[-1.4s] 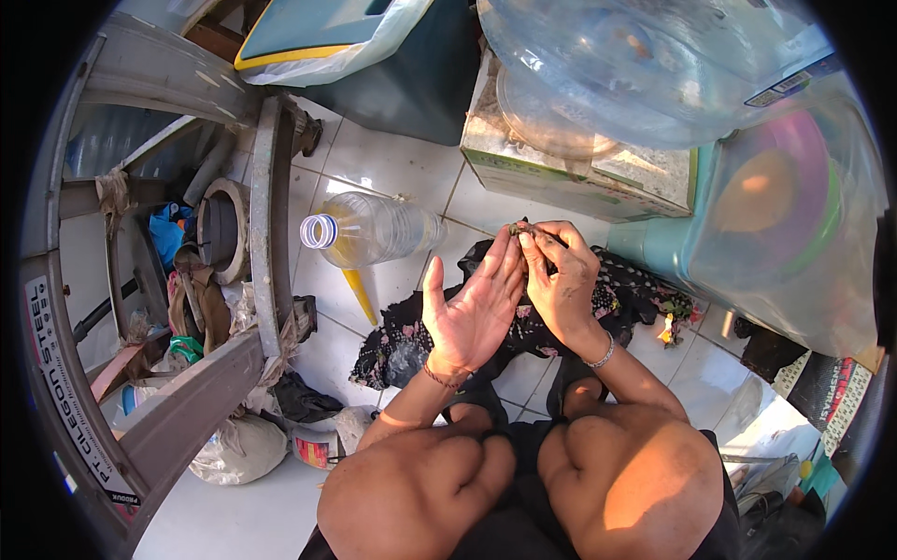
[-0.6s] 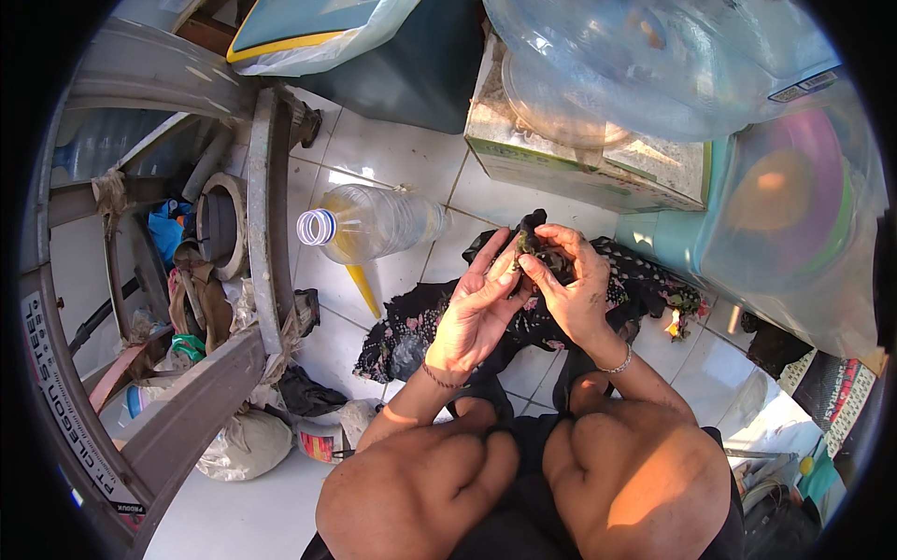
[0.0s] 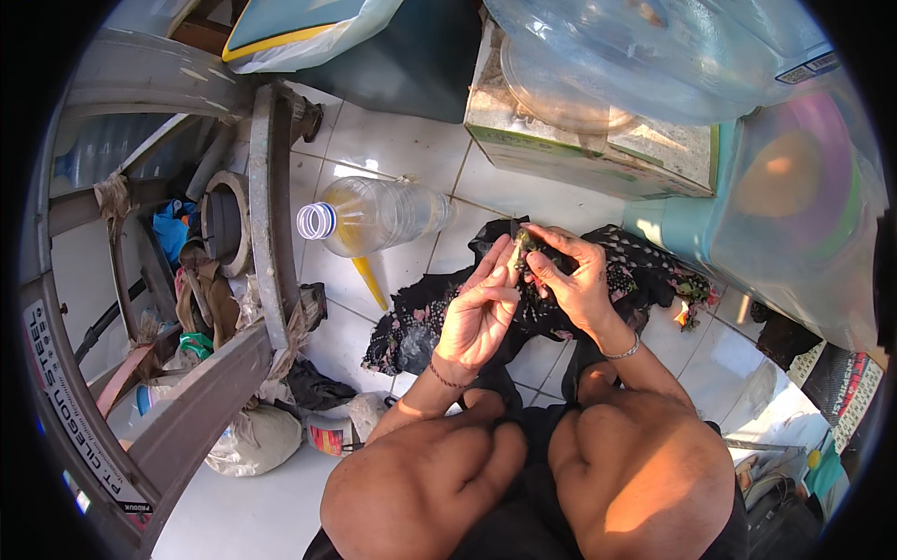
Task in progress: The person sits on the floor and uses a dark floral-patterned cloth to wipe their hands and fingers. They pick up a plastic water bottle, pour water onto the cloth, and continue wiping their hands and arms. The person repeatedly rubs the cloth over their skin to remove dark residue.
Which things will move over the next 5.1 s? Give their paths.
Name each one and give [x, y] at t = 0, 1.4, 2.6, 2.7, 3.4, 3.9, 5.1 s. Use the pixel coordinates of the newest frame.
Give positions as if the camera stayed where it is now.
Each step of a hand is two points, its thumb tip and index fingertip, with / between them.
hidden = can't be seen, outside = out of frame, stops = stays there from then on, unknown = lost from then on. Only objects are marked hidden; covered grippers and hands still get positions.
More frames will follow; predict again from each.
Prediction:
dark floral-patterned cloth: [535, 297] [523, 247] [529, 297] [530, 297] [534, 294] [547, 299] [532, 307]
left hand: [491, 271]/[505, 234] [406, 246]/[509, 211] [538, 403]/[396, 268] [539, 408]/[391, 274] [527, 416]/[384, 263] [533, 418]/[475, 213] [554, 398]/[506, 222]
right hand: [529, 246]/[524, 239] [482, 306]/[471, 284] [532, 385]/[527, 371] [536, 369]/[530, 352] [516, 384]/[502, 375] [532, 391]/[520, 383] [519, 287]/[516, 271]

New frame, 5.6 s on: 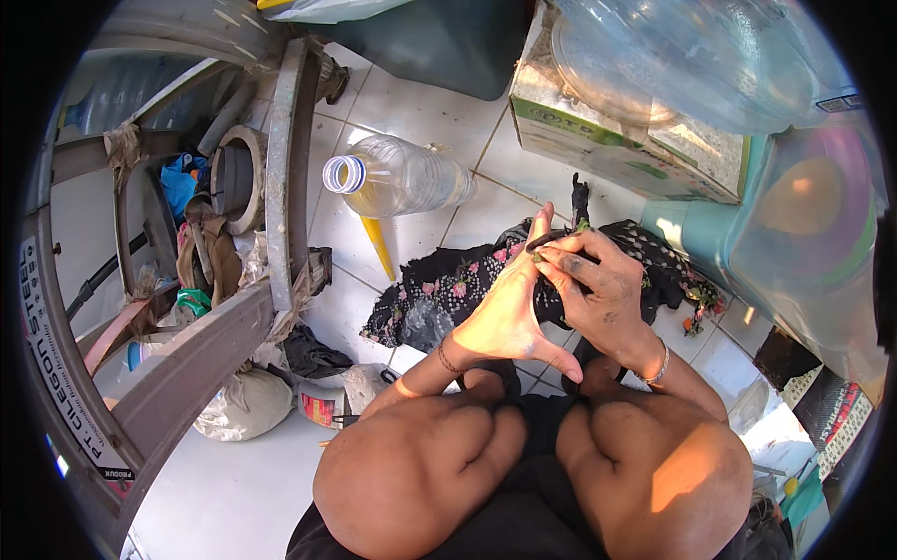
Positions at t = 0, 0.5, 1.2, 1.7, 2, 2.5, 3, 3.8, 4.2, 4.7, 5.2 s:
dark floral-patterned cloth: [549, 291] [549, 284] [548, 253] [568, 215] [555, 295] [542, 287] [538, 284] [552, 273] [545, 294] [508, 302] [572, 268]
left hand: [566, 380]/[561, 220] [567, 370]/[542, 203] [556, 294]/[537, 197] [549, 265]/[560, 207] [545, 261]/[553, 219] [533, 253]/[525, 225] [526, 265]/[521, 236] [525, 210]/[497, 185] [508, 187]/[527, 182] [496, 161]/[501, 156] [500, 161]/[502, 158]
right hand: [550, 266]/[542, 248] [542, 245]/[539, 225] [541, 273]/[537, 258] [536, 264]/[527, 252] [558, 224]/[552, 209] [535, 255]/[532, 236] [537, 261]/[526, 243] [586, 247]/[588, 233] [546, 244]/[549, 224] [498, 269]/[504, 255] [482, 313]/[488, 303]

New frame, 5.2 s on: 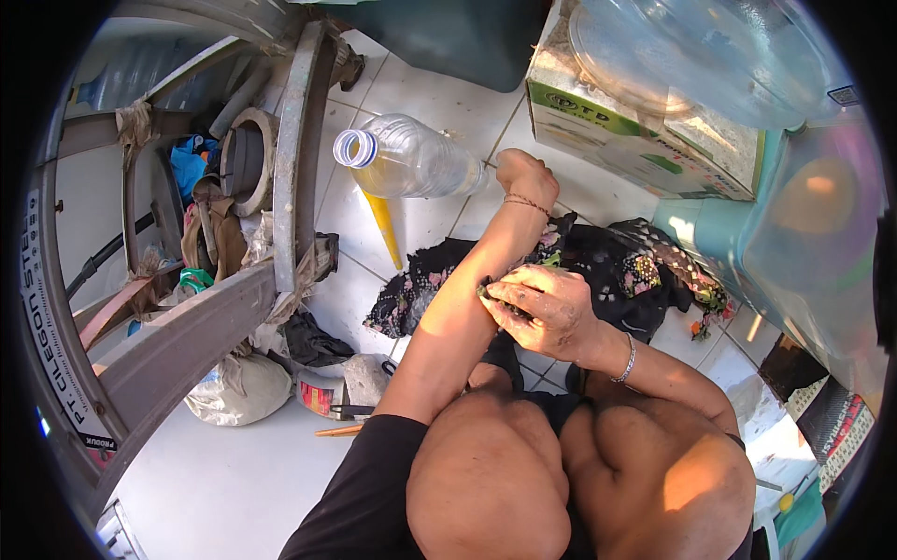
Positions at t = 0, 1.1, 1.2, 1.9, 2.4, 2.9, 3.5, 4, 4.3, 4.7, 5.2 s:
dark floral-patterned cloth: [582, 259] [545, 265] [527, 290] [573, 250] [542, 271] [582, 258] [546, 271] [580, 260] [581, 262] [563, 273] [555, 265]
left hand: [511, 154]/[514, 151] [515, 157]/[521, 154] [519, 159]/[525, 154] [508, 163]/[514, 160] [500, 165]/[504, 162] [506, 163]/[511, 160] [499, 165]/[505, 162] [500, 160]/[506, 161] [495, 162]/[502, 161] [492, 162]/[500, 158] [494, 153]/[499, 149]
right hand: [488, 303]/[494, 291] [519, 267]/[527, 249] [515, 255]/[526, 240] [504, 294]/[503, 280] [521, 254]/[522, 240] [500, 285]/[497, 271] [517, 254]/[516, 241] [491, 292]/[488, 281] [492, 293]/[487, 284] [487, 346]/[484, 335] [494, 321]/[495, 307]

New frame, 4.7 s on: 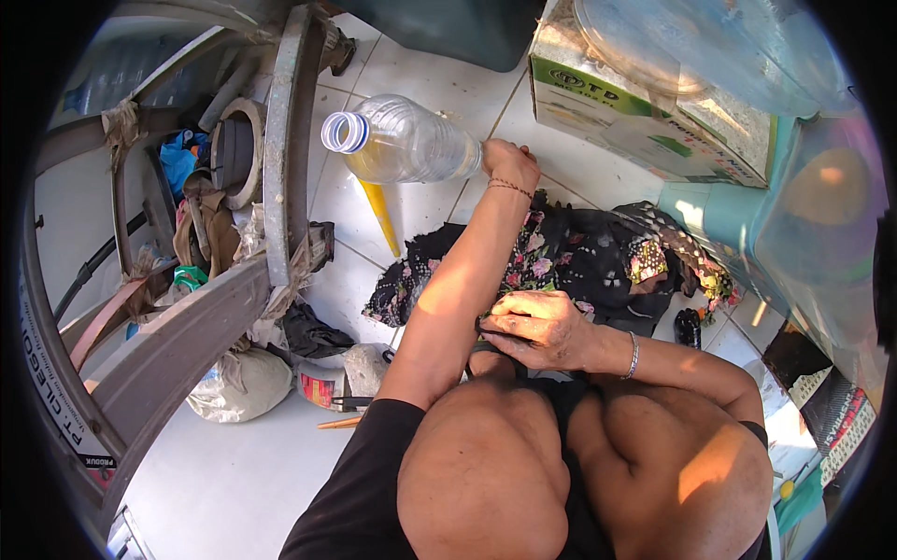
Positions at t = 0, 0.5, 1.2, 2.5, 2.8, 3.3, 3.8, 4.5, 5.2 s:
dark floral-patterned cloth: [568, 259] [559, 251] [560, 261] [587, 233] [595, 229] [587, 267] [599, 238] [569, 266] [566, 249]
left hand: [490, 145]/[497, 141] [491, 136]/[497, 131] [495, 136]/[501, 129] [511, 129]/[526, 137] [537, 132]/[555, 139] [546, 153]/[558, 155] [504, 156]/[533, 155] [516, 201]/[515, 189] [541, 223]/[534, 223]
right hand: [490, 336]/[487, 325] [497, 310]/[497, 296] [487, 355]/[468, 342] [509, 274]/[507, 258] [531, 281]/[529, 265] [608, 210]/[613, 194] [556, 278]/[548, 262] [641, 228]/[643, 214] [500, 321]/[484, 308]

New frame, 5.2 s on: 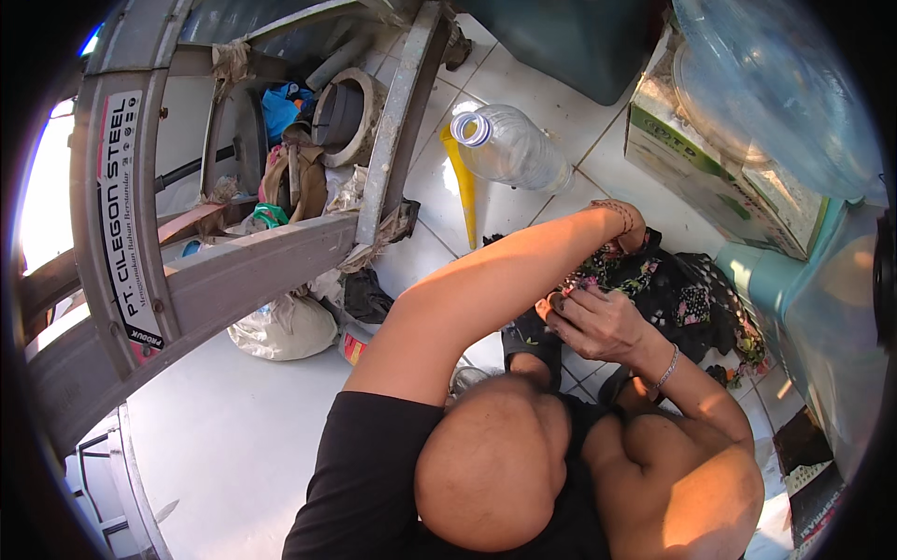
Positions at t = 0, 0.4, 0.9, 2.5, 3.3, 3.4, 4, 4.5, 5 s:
dark floral-patterned cloth: [631, 277] [624, 285] [488, 296] [509, 304] [524, 306] [524, 306] [498, 313] [563, 303] [631, 288]
left hand: [614, 252]/[607, 250] [599, 231]/[605, 255] [541, 538]/[511, 525] [552, 529]/[529, 542] [574, 528]/[562, 532] [575, 526]/[563, 531] [609, 506]/[608, 506] outside/[560, 537] [655, 262]/[644, 244]
right hand: [558, 324]/[547, 308] [685, 276]/[692, 262] [523, 397]/[486, 397] [581, 406]/[541, 427] [593, 389]/[558, 412] [589, 390]/[553, 412] [630, 442]/[571, 452] [678, 330]/[653, 316] [663, 287]/[670, 213]

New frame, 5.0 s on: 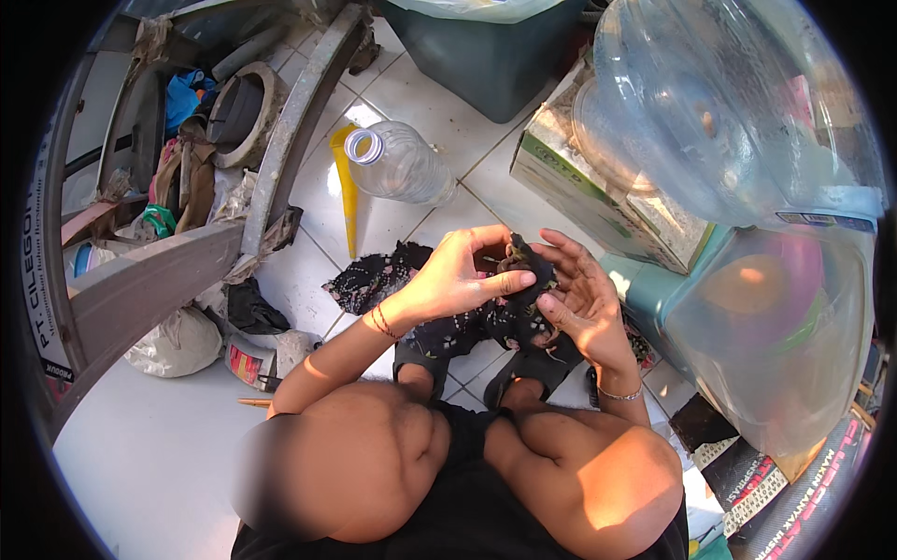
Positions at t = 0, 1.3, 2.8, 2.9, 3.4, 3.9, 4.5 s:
dark floral-patterned cloth: [507, 301] [502, 259] [506, 249] [504, 250] [489, 256] [479, 267] [463, 274]
left hand: [530, 277]/[520, 260] [518, 257]/[503, 254] [528, 276]/[533, 259] [528, 289]/[534, 272] [525, 290]/[530, 269] [534, 319]/[536, 307] [550, 260]/[546, 270]
right hand: [538, 299]/[546, 232] [510, 289]/[525, 226] [529, 294]/[538, 259] [529, 292]/[536, 255] [529, 291]/[543, 245] [527, 304]/[543, 256] [537, 293]/[552, 242]

